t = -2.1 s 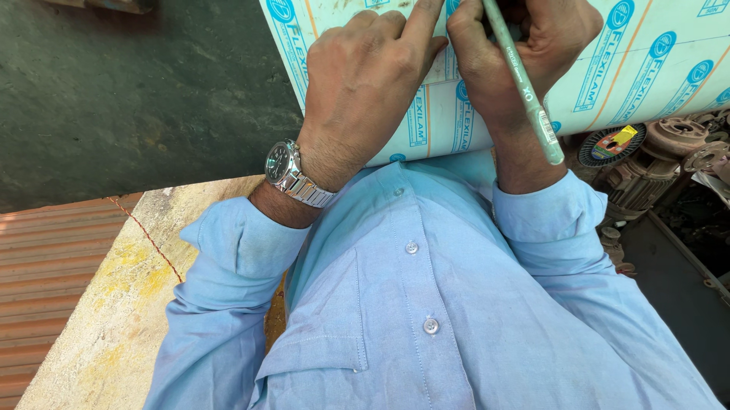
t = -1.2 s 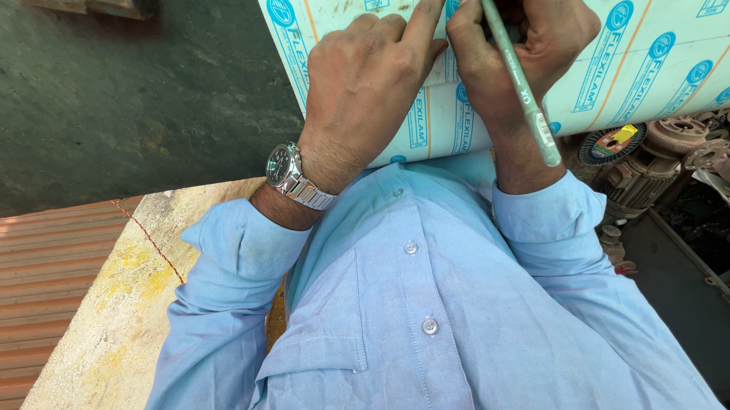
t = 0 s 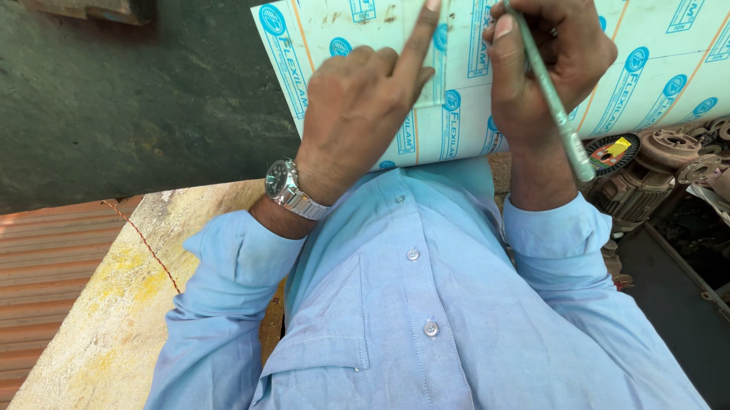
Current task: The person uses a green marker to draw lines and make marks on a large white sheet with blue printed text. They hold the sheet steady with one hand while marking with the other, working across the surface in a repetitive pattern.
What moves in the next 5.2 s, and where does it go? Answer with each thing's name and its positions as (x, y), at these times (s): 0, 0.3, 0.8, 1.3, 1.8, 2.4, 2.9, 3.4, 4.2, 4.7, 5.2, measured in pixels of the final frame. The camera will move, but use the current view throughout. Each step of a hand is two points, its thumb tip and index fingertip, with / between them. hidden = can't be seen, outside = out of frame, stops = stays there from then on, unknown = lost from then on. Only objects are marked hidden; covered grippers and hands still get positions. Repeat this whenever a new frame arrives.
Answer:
green marker pen: (550, 93) (517, 99) (486, 99) (484, 100) (483, 101) (492, 95) (505, 92) (564, 92) (565, 87) (530, 91) (531, 93)
small rectangular template strip: (427, 52) (440, 43) (429, 44) (429, 44) (429, 44) (429, 44) (432, 45) (443, 48) stops
left hand: (433, 72)/outside (427, 50)/outside (429, 48)/outside (431, 45)/outside (429, 48)/outside (433, 52)/(419, 10) (438, 54)/(424, 9) (439, 52)/(422, 15) (441, 52)/(426, 12) (446, 55)/(430, 22) (445, 48)/(433, 17)
right hand: (511, 13)/(510, 7) (464, 19)/(473, 6) (449, 25)/(450, 2) (443, 24)/(448, 7) (450, 28)/(450, 4) (460, 24)/(464, 8) (473, 10)/(484, 5) (533, 6)/(524, 13) (513, 5)/(524, 5) (479, 3)/(492, 19) (480, 0)/(491, 24)

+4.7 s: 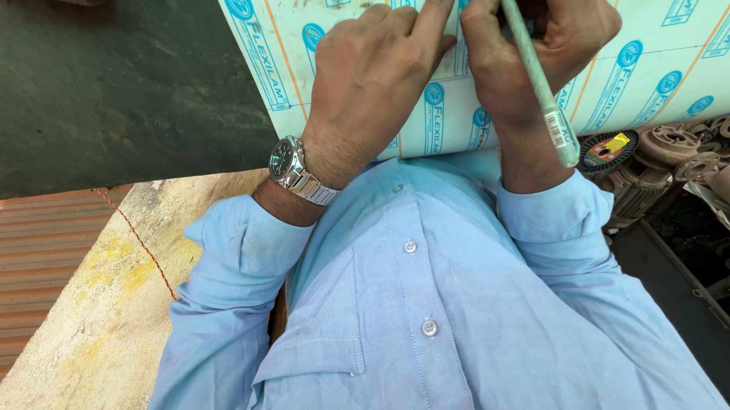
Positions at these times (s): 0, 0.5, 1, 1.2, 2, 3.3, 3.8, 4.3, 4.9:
green marker pen: (538, 80) (540, 82) (542, 82) (541, 81) (540, 80) (554, 77) (542, 75) (534, 72) (550, 74)
left hand: (450, 40)/(435, 3) (450, 32)/outside (449, 35)/outside (454, 36)/outside (451, 38)/outside (456, 34)/outside (445, 40)/outside (442, 36)/outside (442, 36)/outside
right hand: outside/(501, 1) outside/(500, 7) outside/(500, 1) outside/(500, 4) outside/(498, 0) outside/(505, 24) outside outside outside

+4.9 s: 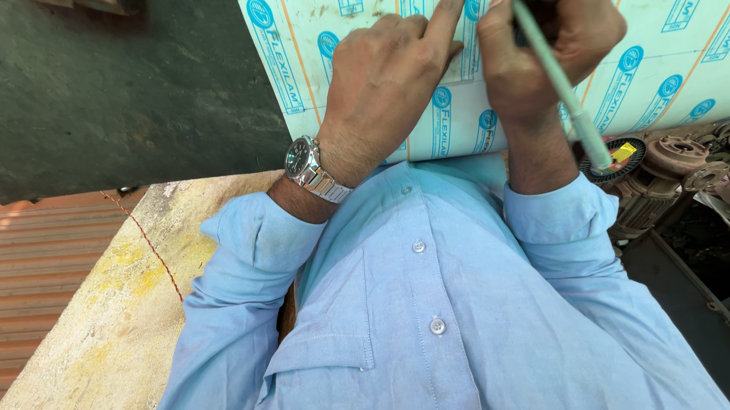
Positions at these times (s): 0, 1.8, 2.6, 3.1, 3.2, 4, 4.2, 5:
green marker pen: (560, 82) (510, 85) (512, 85) (534, 88) (606, 168) (683, 139) (617, 88) (583, 72)
small rectangular template strip: (461, 35) (456, 52) (463, 36) stops
left hand: (456, 45)/outside (438, 35)/(451, 25) (439, 40)/(451, 31) (452, 40)/(445, 32) (463, 33)/(442, 17) (462, 39)/(449, 0) (465, 40)/(447, 0) (462, 40)/outside
right hand: outside/(514, 4) (474, 11)/(491, 23) (476, 12)/(498, 29) (498, 1)/(519, 12) (576, 98)/(605, 52) (703, 99)/(672, 20) (613, 5)/outside outside

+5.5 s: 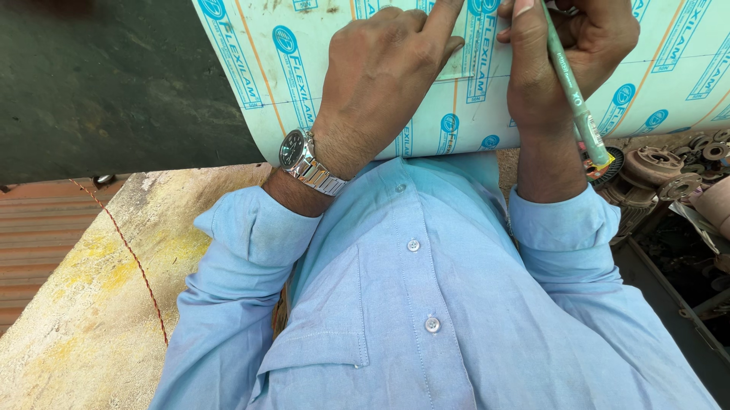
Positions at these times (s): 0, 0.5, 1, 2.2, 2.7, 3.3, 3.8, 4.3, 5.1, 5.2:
green marker pen: (569, 82) (543, 81) (552, 79) (553, 78) (556, 80) (557, 77) (559, 74) (639, 75) (583, 73) (567, 86)
small rectangular template strip: (457, 34) (457, 34) (457, 34) (457, 34) (457, 34) (457, 34) (457, 34) (457, 34) (455, 25) (465, 21)
left hand: (459, 45)/outside (460, 41)/outside (462, 41)/outside (466, 34)/(443, 21) (467, 37)/(443, 22) (468, 34)/(447, 14) (470, 41)/outside (482, 36)/outside (456, 55)/outside (465, 54)/outside
right hand: outside outside outside/(515, 22) outside/(516, 31) outside/(521, 33) outside/(520, 32) outside/(523, 23) outside/(572, 2) outside (512, 7)/outside

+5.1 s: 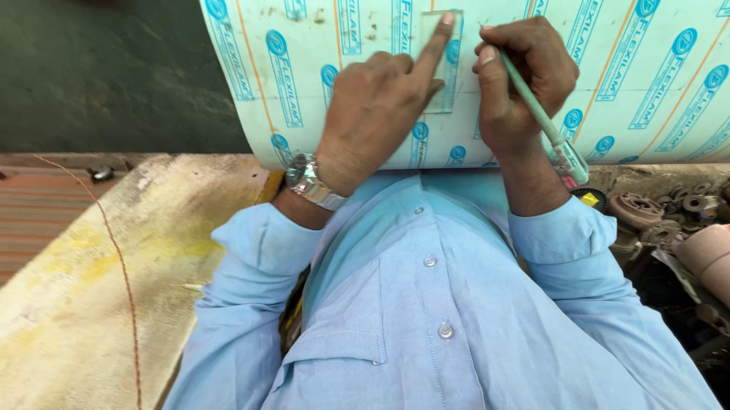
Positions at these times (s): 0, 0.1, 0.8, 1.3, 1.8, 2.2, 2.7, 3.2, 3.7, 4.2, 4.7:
green marker pen: (538, 112) (524, 121) (473, 125) (475, 123) (470, 122) (472, 123) (475, 122) (524, 149) (513, 239) (574, 133) (533, 121)
left hand: (439, 86)/(448, 15) (446, 86)/(455, 15) (430, 67)/(435, 20) (415, 59)/(423, 43) (419, 64)/(427, 27) (418, 60)/(422, 43) (414, 60)/(421, 47) (441, 74)/(425, 49) (437, 78)/(427, 40) (438, 73)/(429, 29) (439, 76)/(428, 35)
right hand: (490, 44)/(488, 38) (483, 51)/(481, 45) (449, 50)/(449, 36) (455, 55)/(455, 36) (448, 49)/(449, 33) (452, 50)/(456, 33) (458, 56)/(459, 42) (442, 116)/(453, 86) (432, 228)/(417, 196) (543, 59)/(537, 49) (497, 29)/(504, 35)

